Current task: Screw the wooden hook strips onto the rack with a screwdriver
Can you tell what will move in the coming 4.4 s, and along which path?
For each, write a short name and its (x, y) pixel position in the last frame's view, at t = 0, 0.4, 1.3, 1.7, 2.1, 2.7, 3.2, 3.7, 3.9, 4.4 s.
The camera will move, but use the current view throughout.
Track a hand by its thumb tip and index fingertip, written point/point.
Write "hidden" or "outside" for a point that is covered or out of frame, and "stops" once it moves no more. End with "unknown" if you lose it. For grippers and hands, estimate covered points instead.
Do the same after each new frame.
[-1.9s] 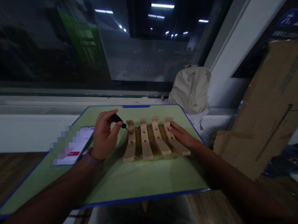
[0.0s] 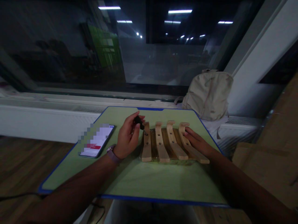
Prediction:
left hand: (140, 126)/(139, 113) (140, 124)/(138, 111) (141, 125)/(138, 114) (140, 125)/(138, 113) (140, 125)/(138, 111) (141, 126)/(139, 113) (138, 124)/(136, 109) (138, 124)/(138, 113) (140, 124)/(136, 116) (141, 125)/(133, 118)

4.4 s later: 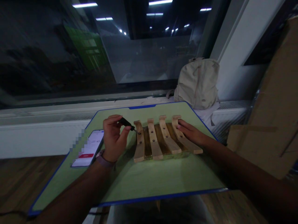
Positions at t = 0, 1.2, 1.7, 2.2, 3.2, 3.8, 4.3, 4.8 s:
left hand: (130, 125)/(121, 118) (129, 125)/(123, 117) (132, 125)/(125, 113) (131, 124)/(125, 114) (132, 126)/(127, 115) (136, 128)/(128, 118) (128, 124)/(122, 109) (131, 124)/(125, 112)

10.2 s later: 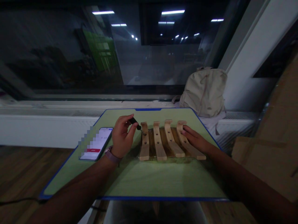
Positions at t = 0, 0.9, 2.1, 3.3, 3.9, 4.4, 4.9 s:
left hand: (136, 124)/(133, 116) (138, 125)/(134, 115) (136, 125)/(135, 112) (138, 125)/(134, 115) (134, 123)/(134, 112) (133, 123)/(134, 112) (133, 121)/(130, 109)

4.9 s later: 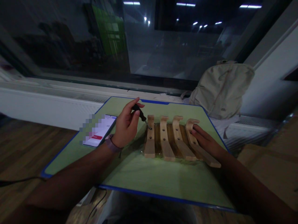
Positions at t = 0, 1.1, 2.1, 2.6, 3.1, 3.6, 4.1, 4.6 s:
left hand: (140, 112)/(139, 98) (143, 116)/(143, 104) (145, 117)/(145, 106) (144, 116)/(142, 107) (145, 117)/(144, 105) (144, 118)/(142, 106) (137, 113)/(138, 104) (139, 114)/(140, 103)

